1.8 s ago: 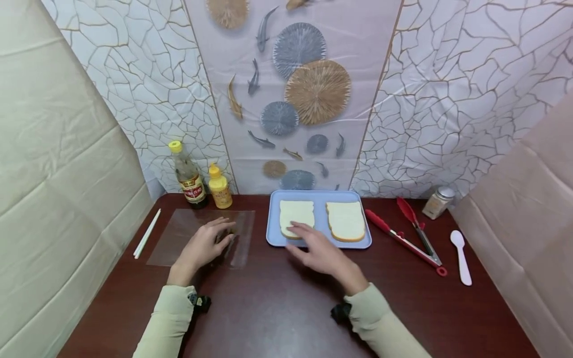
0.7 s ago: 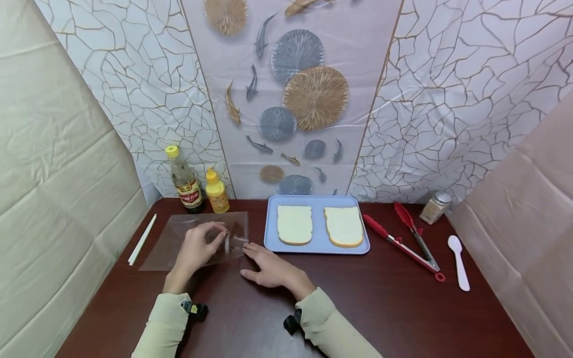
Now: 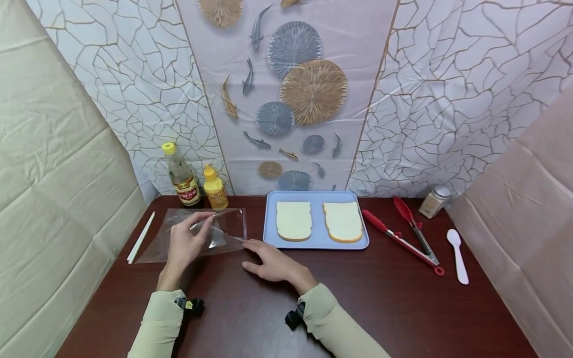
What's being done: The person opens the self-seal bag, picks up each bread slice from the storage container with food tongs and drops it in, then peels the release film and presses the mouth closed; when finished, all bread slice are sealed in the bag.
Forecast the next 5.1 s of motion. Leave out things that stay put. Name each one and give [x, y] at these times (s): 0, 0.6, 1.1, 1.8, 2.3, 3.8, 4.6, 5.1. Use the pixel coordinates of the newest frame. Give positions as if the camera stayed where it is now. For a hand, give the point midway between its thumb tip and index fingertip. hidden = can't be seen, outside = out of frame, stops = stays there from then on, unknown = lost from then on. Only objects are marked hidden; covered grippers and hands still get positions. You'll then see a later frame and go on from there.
red-tipped metal food tongs: [407, 237] [407, 237] [407, 237] [409, 236] [400, 242] [357, 239] [361, 236] [359, 227]
white bread slice: [343, 221] [343, 221] [343, 221] [343, 221] [343, 221] [337, 217] [337, 213] [329, 205]
right hand: [249, 252] [336, 233] [416, 228] [415, 238] [402, 241] [364, 237] [366, 233] [366, 226]

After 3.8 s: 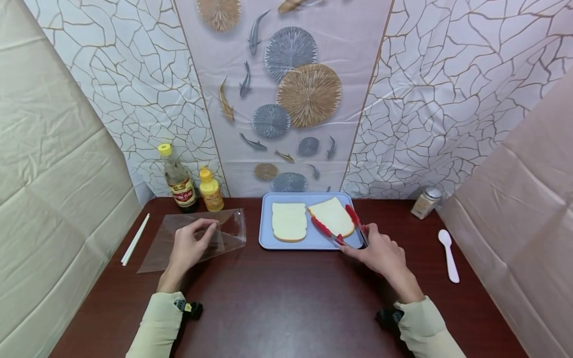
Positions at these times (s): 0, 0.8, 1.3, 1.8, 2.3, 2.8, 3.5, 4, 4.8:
red-tipped metal food tongs: [352, 239] [356, 236] [353, 227] [306, 230] [283, 236] [281, 239] [281, 237] [277, 241] [250, 243]
white bread slice: [332, 218] [332, 214] [324, 205] [272, 218] [250, 228] [248, 234] [250, 231] [245, 238] [219, 240]
right hand: [358, 237] [360, 233] [360, 226] [313, 229] [289, 233] [288, 238] [290, 235] [285, 239] [256, 239]

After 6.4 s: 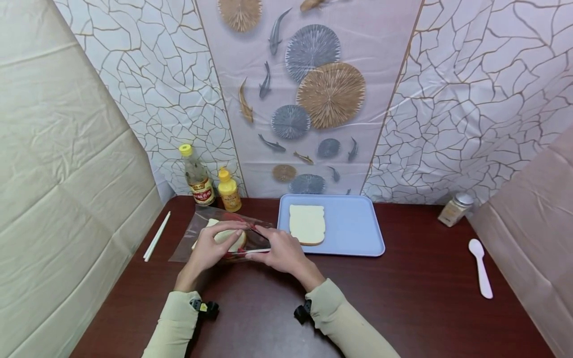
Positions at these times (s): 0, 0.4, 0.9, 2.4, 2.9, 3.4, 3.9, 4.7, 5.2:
red-tipped metal food tongs: [249, 242] [251, 241] [257, 238] [310, 249] [323, 242] [355, 245] [353, 240] [341, 236] [333, 246]
white bread slice: [307, 224] [307, 224] [307, 224] [307, 224] [307, 224] [316, 222] [320, 221] [310, 220] [291, 238]
right hand: [256, 240] [258, 239] [264, 238] [314, 249] [329, 241] [364, 245] [363, 242] [349, 236] [344, 246]

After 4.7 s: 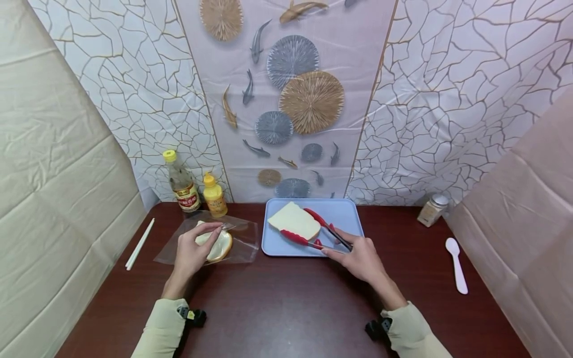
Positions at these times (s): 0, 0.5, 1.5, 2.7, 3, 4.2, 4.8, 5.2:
red-tipped metal food tongs: [325, 238] [317, 247] [286, 247] [263, 244] [251, 245] [235, 246] [242, 243] [247, 242]
white bread slice: [209, 242] [208, 242] [201, 244] [196, 246] [197, 250] [198, 253] [205, 254] [207, 255]
white bread slice: [295, 223] [276, 240] [250, 244] [231, 239] [217, 241] [201, 240] stops
right hand: [333, 237] [327, 247] [295, 246] [271, 242] [259, 243] [243, 243] [252, 240] [256, 241]

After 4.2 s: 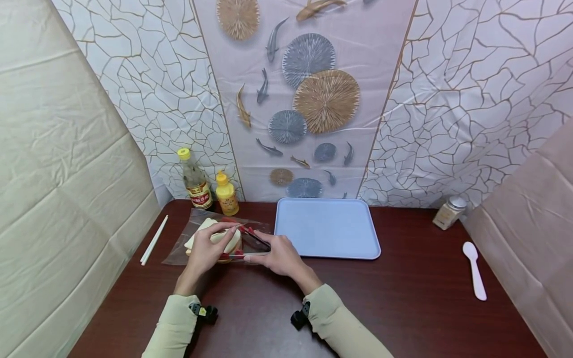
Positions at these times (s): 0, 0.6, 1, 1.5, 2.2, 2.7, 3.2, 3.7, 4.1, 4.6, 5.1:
red-tipped metal food tongs: [247, 245] [255, 242] [260, 241] [311, 247] [400, 234] [421, 236] [423, 243] [422, 243] [419, 250] stops
left hand: [243, 226] [242, 226] [239, 223] [241, 227] [248, 233] [248, 234] [245, 232] [246, 233] [247, 231] [260, 214] [267, 219]
right hand: [255, 242] [264, 239] [268, 241] [319, 247] [405, 235] [426, 237] [429, 248] [428, 247] [425, 232] [346, 223] [282, 229]

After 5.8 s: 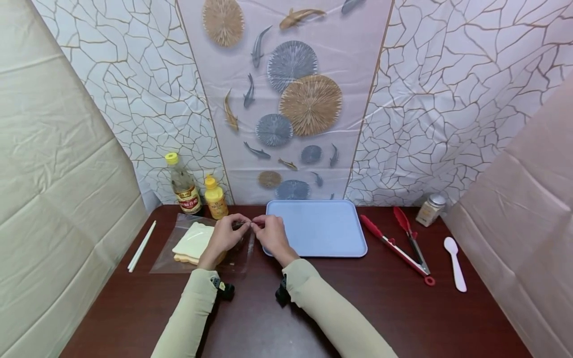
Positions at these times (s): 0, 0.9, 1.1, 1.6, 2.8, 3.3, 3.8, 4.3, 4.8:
thin clear release film strip: hidden hidden hidden hidden hidden [249, 236] [255, 243] [269, 255] [282, 261]
right hand: [257, 221] [258, 226] [259, 227] [258, 222] [256, 228] [263, 231] [285, 238] [305, 248] [326, 260]

